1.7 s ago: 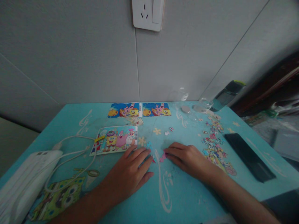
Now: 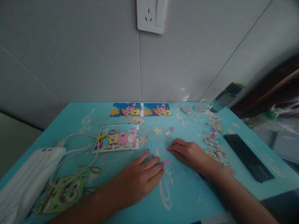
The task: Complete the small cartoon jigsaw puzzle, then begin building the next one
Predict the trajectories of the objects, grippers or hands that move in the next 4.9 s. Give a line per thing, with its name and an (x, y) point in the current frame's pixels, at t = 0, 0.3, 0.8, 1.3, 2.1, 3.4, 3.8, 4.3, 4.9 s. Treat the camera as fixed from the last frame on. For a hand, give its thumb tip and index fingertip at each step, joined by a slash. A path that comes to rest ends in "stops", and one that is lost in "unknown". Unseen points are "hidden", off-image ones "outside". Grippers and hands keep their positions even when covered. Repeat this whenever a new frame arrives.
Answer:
pink puzzle piece with dark red spot: (169, 150) (168, 150) (168, 150) (170, 143) (172, 133) stops
plain pink puzzle piece: (166, 162) (167, 162) (165, 159) (170, 147) (167, 137) stops
left hand: (158, 179)/(166, 172) (157, 179)/(165, 174) (155, 176)/(162, 170) (154, 175)/(162, 171) (155, 179)/(161, 171) (154, 169)/(161, 158) (150, 170)/(159, 158) (150, 170)/(158, 161) (155, 168)/(160, 162)
right hand: (173, 153)/(168, 151) (179, 148)/(172, 147) (176, 162)/(165, 162) (184, 149)/(170, 146) (199, 139)/(190, 133) (175, 160)/(160, 153) (192, 142)/(184, 135) (211, 138)/(215, 136) (189, 144)/(180, 137)

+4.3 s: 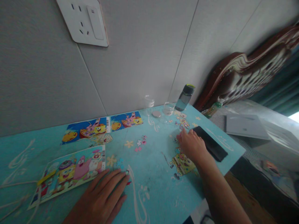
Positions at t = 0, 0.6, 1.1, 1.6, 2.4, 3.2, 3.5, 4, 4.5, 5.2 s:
light blue puzzle piece: hidden hidden (149, 147) (141, 157) (143, 146) stops
blue patterned puzzle piece: hidden hidden hidden hidden hidden hidden (161, 139) (159, 140) (128, 178) (124, 177)
right hand: (179, 136)/(183, 133) (161, 148)/(152, 144) (162, 149)/(149, 149) (157, 158)/(142, 158) (172, 136)/(162, 130) (176, 137)/(179, 135) (165, 136)/(168, 132) (173, 141)/(160, 141) (152, 175)/(133, 176) (162, 158)/(156, 161)

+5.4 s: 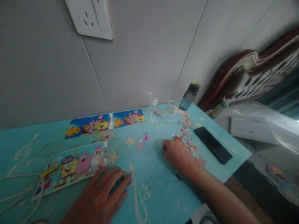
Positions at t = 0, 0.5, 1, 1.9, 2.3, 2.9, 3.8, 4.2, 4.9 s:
pink and yellow puzzle piece: (175, 137) (161, 141) (137, 172) (135, 175) stops
red and white puzzle piece: hidden hidden hidden hidden (177, 138) (142, 163) (143, 164) (138, 169) (126, 180)
red and blue puzzle piece: hidden hidden hidden hidden hidden (142, 168) (140, 166) (137, 170) (130, 179)
left hand: (123, 190)/(133, 179) (126, 188)/(134, 177) (126, 188)/(131, 178) (122, 189)/(134, 179) (122, 189)/(134, 177) (125, 188)/(132, 178) (127, 189)/(134, 176) (127, 188)/(131, 178) (123, 182)/(123, 191)
right hand: (168, 148)/(166, 151) (160, 160)/(159, 164) (153, 197)/(153, 205) (154, 180)/(152, 183) (169, 147)/(168, 151) (160, 163)/(154, 173) (146, 165)/(140, 163) (139, 180)/(133, 185) (131, 179)/(135, 174)

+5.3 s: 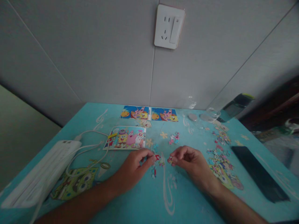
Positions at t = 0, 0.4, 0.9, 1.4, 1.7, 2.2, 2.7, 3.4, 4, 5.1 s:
red and white puzzle piece: (157, 157) (153, 151) (154, 153) (155, 154) (155, 157) (165, 158) (168, 167) (164, 164) (163, 165) (161, 169)
red and blue puzzle piece: (171, 160) (170, 156) (169, 155) (166, 155) (165, 158) (167, 157) (168, 171) (164, 168) (163, 169) (161, 173)
left hand: (156, 158)/(155, 165) (151, 152)/(152, 153) (153, 154)/(155, 153) (154, 156)/(156, 151) (155, 161)/(156, 155) (159, 170)/(165, 157) (158, 171)/(166, 160) (145, 178)/(151, 168) (148, 193)/(155, 175) (158, 169)/(163, 156)
right hand: (172, 161)/(178, 162) (172, 158)/(171, 156) (171, 157)/(168, 153) (171, 157)/(166, 157) (169, 159)/(163, 158) (170, 159)/(168, 161) (172, 170)/(171, 169) (171, 166)/(172, 167) (170, 171)/(163, 166) (189, 176)/(182, 163)

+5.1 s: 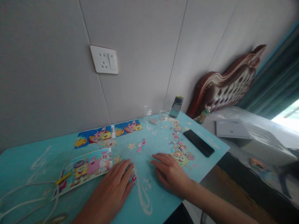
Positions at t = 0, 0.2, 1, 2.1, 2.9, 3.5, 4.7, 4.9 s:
sky blue puzzle piece: hidden hidden hidden (172, 135) (131, 159) (130, 162) stops
left hand: (132, 181)/(135, 166) (131, 188)/(137, 173) (130, 188)/(135, 175) (129, 186)/(135, 174) (133, 187)/(135, 173) (131, 186)/(133, 173) (127, 189)/(133, 175) (128, 189)/(133, 174)
right hand: (158, 171)/(150, 163) (179, 155)/(174, 148) (174, 143)/(173, 142) (174, 136)/(172, 136) (134, 157)/(130, 158) (136, 154)/(132, 155) (169, 139)/(170, 141) (167, 139)/(167, 143)

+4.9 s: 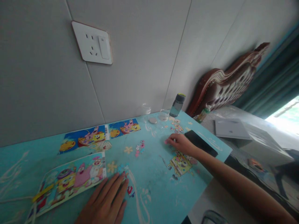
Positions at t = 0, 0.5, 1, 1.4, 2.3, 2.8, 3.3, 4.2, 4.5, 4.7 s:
pink patterned puzzle piece: (166, 142) (148, 151) stops
multicolored puzzle piece: hidden hidden hidden hidden hidden hidden hidden (182, 142) (182, 142) (176, 148)
right hand: (168, 141)/(167, 145) (150, 148)/(155, 152) (183, 142)/(181, 141) (181, 144)/(179, 141) (185, 145)/(182, 143) (185, 145)/(182, 143) (185, 145)/(185, 145) (184, 145)/(182, 144) (182, 144)/(183, 144) (176, 150)/(175, 150)

